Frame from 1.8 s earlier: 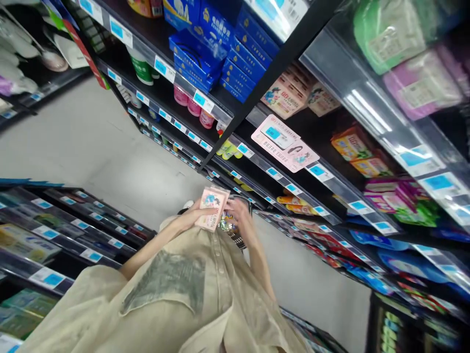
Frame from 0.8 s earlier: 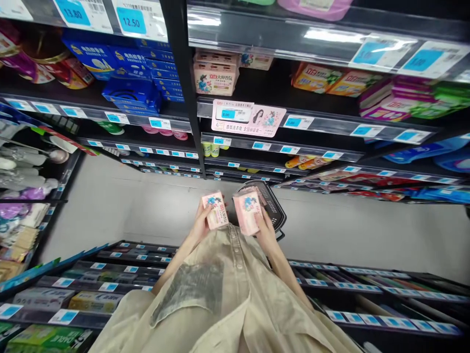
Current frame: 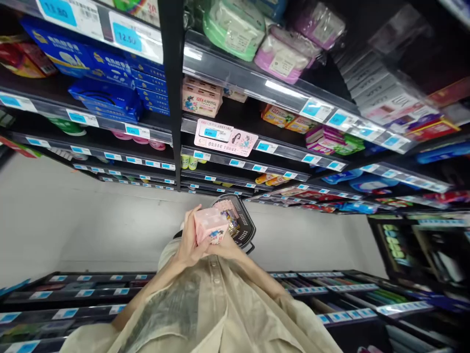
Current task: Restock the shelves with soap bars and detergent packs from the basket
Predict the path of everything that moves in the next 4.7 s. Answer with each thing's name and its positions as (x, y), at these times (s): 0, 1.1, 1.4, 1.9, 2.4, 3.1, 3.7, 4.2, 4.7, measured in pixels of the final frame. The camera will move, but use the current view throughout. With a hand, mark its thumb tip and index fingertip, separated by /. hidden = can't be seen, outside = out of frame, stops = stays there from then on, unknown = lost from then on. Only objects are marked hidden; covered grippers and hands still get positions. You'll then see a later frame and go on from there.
pink soap box: (210, 226) (233, 101) (233, 98) (237, 101) stops
left hand: (210, 236)/(201, 205) (183, 231)/(186, 221) (188, 232)/(193, 222) (193, 240)/(198, 235) (223, 236)/(225, 232) (227, 229)/(229, 224) (216, 209)/(223, 204) (216, 208)/(221, 204) (218, 210)/(222, 208)
right hand: (198, 251)/(201, 230) (228, 104)/(232, 96) (228, 102)/(235, 99) (263, 200)/(255, 197) (243, 238)/(239, 235) (257, 253)/(257, 249) (227, 247)/(227, 250) stops

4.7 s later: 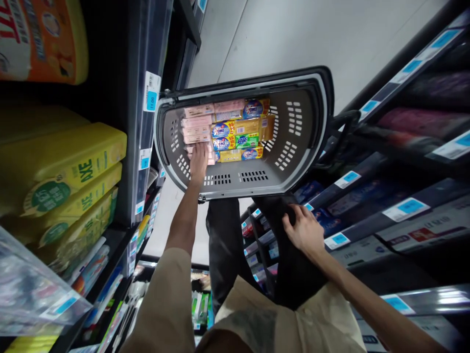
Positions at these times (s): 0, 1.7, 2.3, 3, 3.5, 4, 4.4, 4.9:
pink soap box: (203, 148) hidden outside outside outside outside hidden hidden
pink soap box: (198, 138) hidden hidden outside outside hidden hidden hidden

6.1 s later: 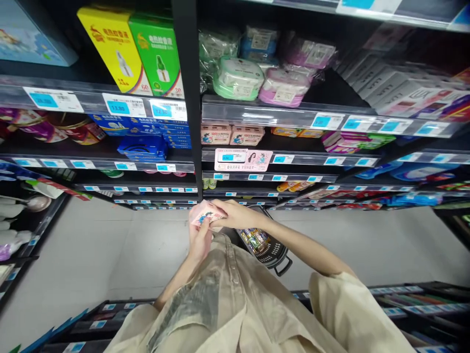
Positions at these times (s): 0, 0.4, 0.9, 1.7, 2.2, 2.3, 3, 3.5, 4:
pink soap box: (207, 215) (224, 140) (215, 137) stops
left hand: (207, 217)/(199, 204) (223, 224)/(223, 216) (214, 229)/(214, 226) (207, 143)/(199, 141) (206, 144)/(197, 142) (205, 145)/(196, 142) (207, 140)/(196, 138) (205, 138)/(194, 130) (236, 256)/(234, 255)
right hand: (209, 227)/(212, 214) (227, 150)/(227, 135) (212, 147)/(213, 131) (220, 143)/(226, 124) (221, 143)/(227, 123) (222, 144)/(227, 125) (235, 134)/(251, 119) (239, 135)/(257, 114) (269, 264)/(268, 260)

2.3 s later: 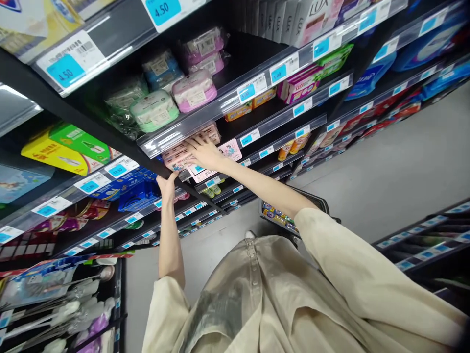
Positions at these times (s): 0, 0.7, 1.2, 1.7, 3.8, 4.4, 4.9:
pink soap box: hidden hidden hidden hidden hidden (284, 218) (251, 231)
left hand: (177, 170)/(170, 172) (177, 165)/(169, 168) (175, 165)/(164, 164) (268, 246)/(265, 246) unknown
right hand: (187, 162)/(182, 145) (197, 146)/(204, 124) (199, 146)/(203, 120) (307, 239)/(304, 235) (308, 245)/(316, 246) (291, 205)/(281, 209) (252, 227)/(249, 223)

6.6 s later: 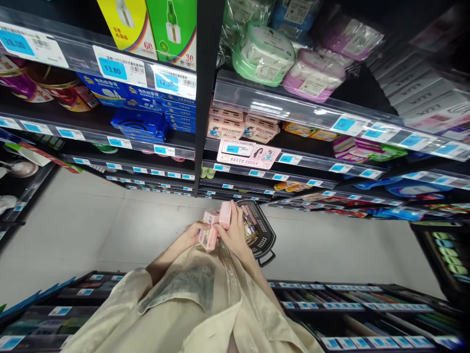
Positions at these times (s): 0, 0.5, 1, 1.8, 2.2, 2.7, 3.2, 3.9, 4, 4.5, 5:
pink soap box: (225, 215) (220, 222) (228, 229) (264, 135) (258, 131) (259, 132) (259, 133) (263, 131) stops
pink soap box: (209, 232) (207, 232) (206, 232) (202, 235) (202, 234) (203, 236) (210, 236) (183, 210) (185, 209) (190, 215) (211, 204)
right hand: (216, 223)/(227, 199) (213, 236)/(214, 206) (220, 236)/(224, 223) (266, 142)/(268, 131) (258, 138)/(260, 128) (250, 138)/(267, 116) (254, 136)/(269, 116) (194, 230)/(199, 214) (196, 220)/(199, 211) (201, 237)/(202, 208) (219, 202)/(219, 194)

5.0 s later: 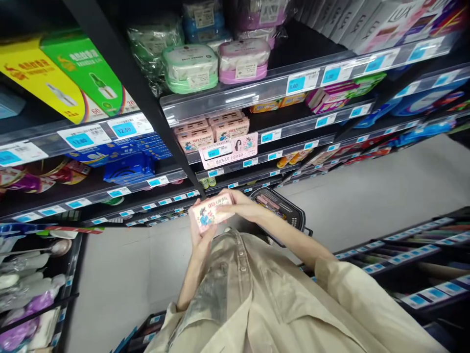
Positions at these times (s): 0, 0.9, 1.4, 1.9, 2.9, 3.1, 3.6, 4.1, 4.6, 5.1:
pink soap box: (212, 213) (214, 122) hidden hidden hidden hidden hidden hidden hidden hidden
left hand: (215, 224)/(199, 202) (216, 233)/(214, 226) (219, 232)/(218, 225) (222, 227)/(221, 222) (255, 224)/(249, 226) (258, 230)/(252, 234) (268, 216)/(269, 215) (265, 203)/(268, 200) (267, 201)/(268, 199) (265, 206)/(267, 202)
right hand: (216, 209)/(216, 201) (215, 127)/(224, 117) unknown

